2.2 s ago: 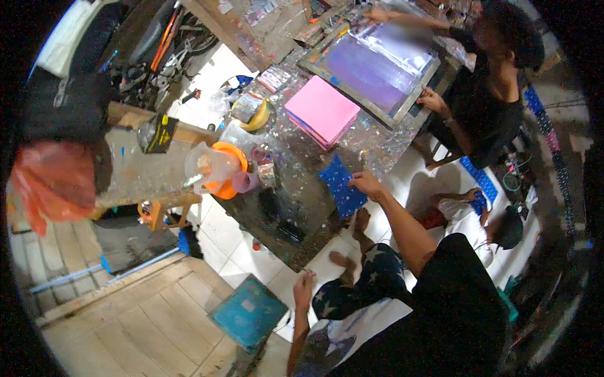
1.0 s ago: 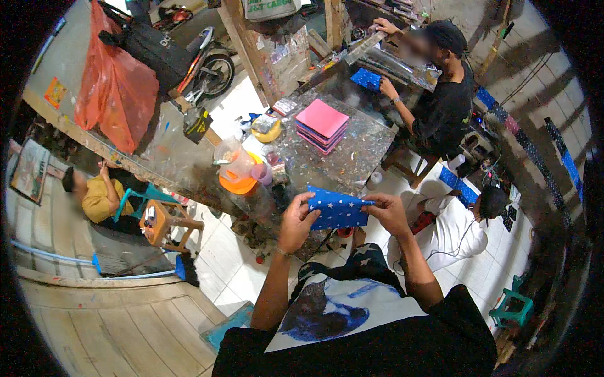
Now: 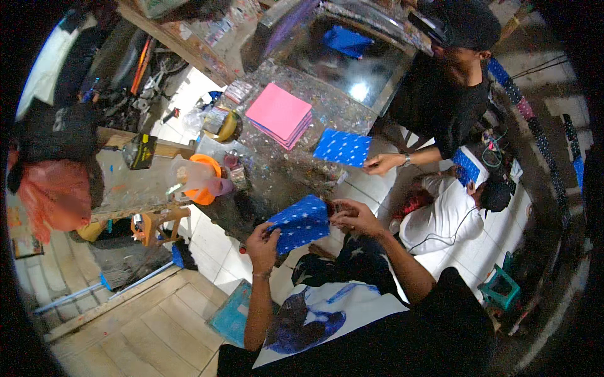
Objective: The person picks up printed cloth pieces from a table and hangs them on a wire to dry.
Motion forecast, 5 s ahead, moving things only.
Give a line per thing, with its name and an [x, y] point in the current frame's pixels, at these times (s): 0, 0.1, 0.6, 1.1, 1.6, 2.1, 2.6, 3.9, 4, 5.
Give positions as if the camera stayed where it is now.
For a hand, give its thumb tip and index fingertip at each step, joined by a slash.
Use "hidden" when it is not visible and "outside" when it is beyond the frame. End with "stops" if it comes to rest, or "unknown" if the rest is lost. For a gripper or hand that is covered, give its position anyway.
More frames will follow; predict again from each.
blue star-printed cloth: [300, 224] [286, 229] [271, 271] [274, 268] [278, 252] [353, 268] [461, 265] [520, 136] [520, 135] [513, 99]
blue star-printed cloth: [343, 148] [343, 148] [299, 153] [304, 159] [355, 260] [439, 354] [489, 328] [561, 136] [562, 130] [531, 42]
left hand: [277, 230]/[273, 226] [266, 237]/[262, 233] [257, 284]/[250, 281] [260, 280]/[253, 278] [261, 257]/[257, 250] [340, 261]/[340, 252] [454, 256]/[456, 248] [512, 134]/[509, 129] [513, 133]/[509, 128] [506, 96]/[503, 91]
right hand: [340, 218]/[336, 207] [348, 209]/[344, 203] [320, 155]/[322, 149] [320, 161]/[324, 160] [362, 214]/[363, 213] [433, 308]/[443, 299] [469, 318]/[469, 317] [554, 144]/[553, 144] [556, 137]/[555, 137] [531, 51]/[535, 48]

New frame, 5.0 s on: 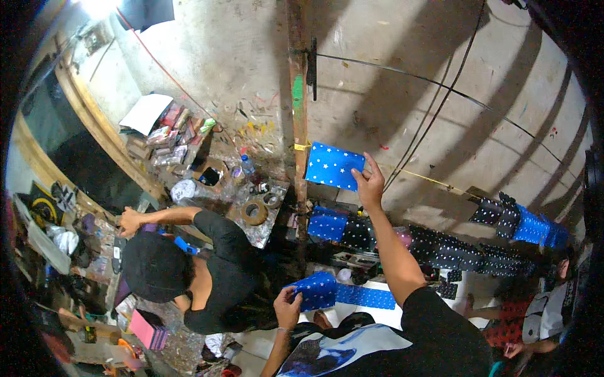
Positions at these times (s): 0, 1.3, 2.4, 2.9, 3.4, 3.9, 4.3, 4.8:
blue star-printed cloth: [314, 291] [331, 268] [386, 179] stops
left hand: [301, 294]/[297, 288] [307, 263]/[304, 257] [307, 286]/[305, 278] [315, 288]/[316, 283] [362, 284]/[362, 284] [464, 208]/[461, 205] [465, 205]/[463, 205] [464, 202]/[463, 203]
right hand: [353, 173]/[366, 154] [354, 261]/[352, 257] [404, 182]/[410, 162] [413, 195]/[424, 178] [473, 276]/[470, 274] [505, 252]/[499, 251] [502, 239]/[497, 238] [500, 238]/[498, 238]

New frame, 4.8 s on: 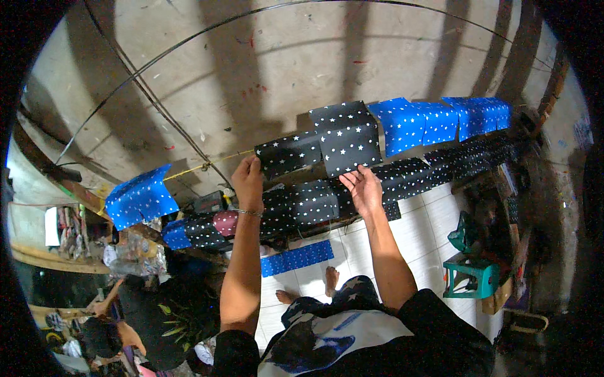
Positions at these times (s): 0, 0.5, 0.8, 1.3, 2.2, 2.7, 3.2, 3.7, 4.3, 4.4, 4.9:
black star-printed cloth: [347, 138] [348, 142] [350, 138] [389, 88] [456, 229] [449, 231] [412, 222] [314, 244] [271, 296] stops
left hand: [256, 158]/[262, 157] [253, 159]/[258, 158] [251, 160]/[256, 159] [361, 177]/[359, 170] [381, 138]/[380, 139] [379, 136]/[380, 135] [363, 225]/[390, 239] [265, 259]/[292, 241] [235, 318]/[246, 295] stops
right hand: [361, 166]/[357, 168] [359, 164]/[353, 167] [353, 140]/[344, 146] [427, 99]/[406, 97] [466, 237]/[460, 243] [462, 240]/[456, 245] [423, 238]/[416, 242] [365, 241]/[360, 232] [321, 139]/[315, 139] [320, 139]/[316, 137] [317, 132]/[314, 131]

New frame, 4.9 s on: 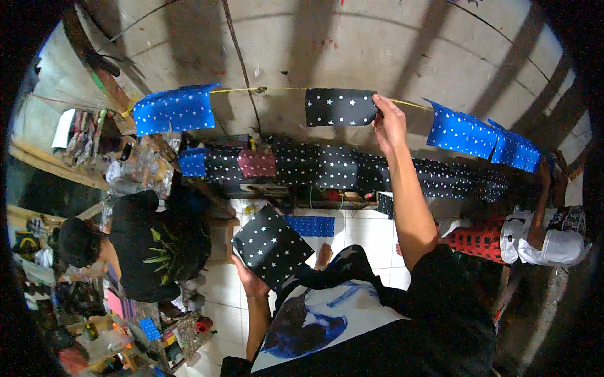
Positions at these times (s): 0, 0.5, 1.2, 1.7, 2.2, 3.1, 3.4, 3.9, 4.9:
black star-printed cloth: [272, 247] [277, 250] [312, 263] [362, 247] [374, 242] [426, 205] [426, 205] [426, 205] hidden
black star-printed cloth: [341, 107] [355, 86] [406, 266] [410, 207] [400, 209] [400, 209] [400, 209] [400, 209] hidden
left hand: [230, 255]/[249, 235] [238, 254]/[262, 238] [306, 249]/[324, 246] [365, 233]/[372, 232] [382, 222]/[385, 228] [357, 244]/[356, 252] [363, 256]/[360, 261] [348, 282]/[343, 285] [322, 353]/[325, 349]
right hand: [374, 98]/[371, 97] [392, 71]/[385, 70] [430, 265]/[427, 262] [424, 207]/[423, 206] [399, 227]/[392, 231] [419, 220]/[419, 221] [392, 265]/[393, 265] [428, 274]/[424, 275] [318, 267]/[318, 267]

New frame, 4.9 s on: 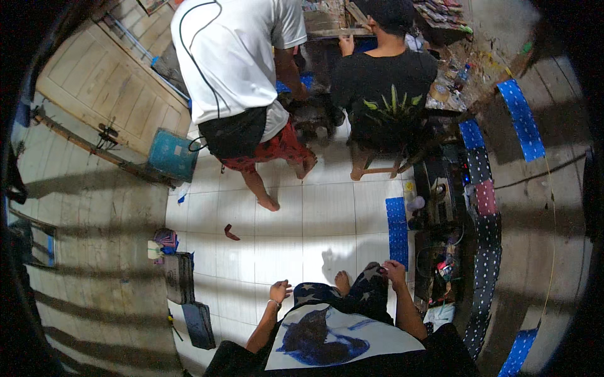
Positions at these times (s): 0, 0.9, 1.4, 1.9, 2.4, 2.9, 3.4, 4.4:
blue star-printed cloth: hidden [281, 78] [281, 78] [281, 78] [281, 78] [281, 79] [246, 57] [213, 57]
left hand: [286, 279]/[288, 281] [294, 202]/[297, 205] [294, 232]/[290, 233] [263, 178]/[263, 183] [238, 178]/[240, 180] [239, 116]/[245, 122] [226, 59]/[246, 60] [205, 60]/[204, 53]
right hand: [387, 266]/[386, 266] [360, 171]/[359, 174] [346, 189]/[350, 189] [302, 135]/[305, 138] [296, 102]/[295, 104] [286, 87]/[285, 89] [256, 64]/[256, 65] [224, 55]/[226, 49]

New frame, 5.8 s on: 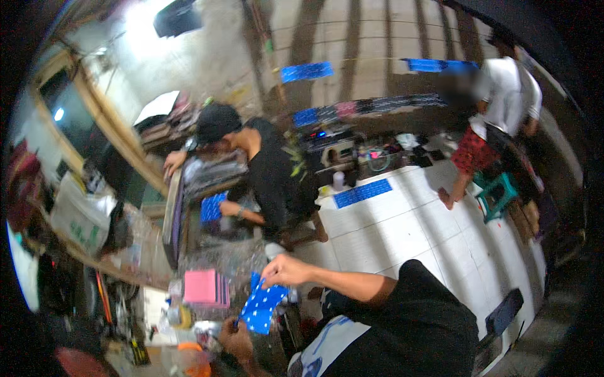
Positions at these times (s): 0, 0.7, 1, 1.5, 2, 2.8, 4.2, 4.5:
blue star-printed cloth: [262, 303] [265, 356] [273, 366] [286, 366] [288, 368] [283, 347] [379, 173] [360, 149]
blue star-printed cloth: [214, 207] [214, 207] [214, 207] [205, 262] [206, 262] [248, 278] [437, 108] [402, 85]
left hand: [242, 319]/[238, 316] [264, 372]/[256, 372] outside outside outside [277, 359]/[267, 359] [369, 176]/[364, 172] [352, 153]/[347, 150]
right hand: [267, 285]/[267, 284] [295, 296]/[291, 290] [318, 277]/[320, 276] [260, 274]/[260, 266] [258, 279]/[258, 270] [283, 274]/[280, 272] [438, 162]/[438, 163] [419, 132]/[420, 135]

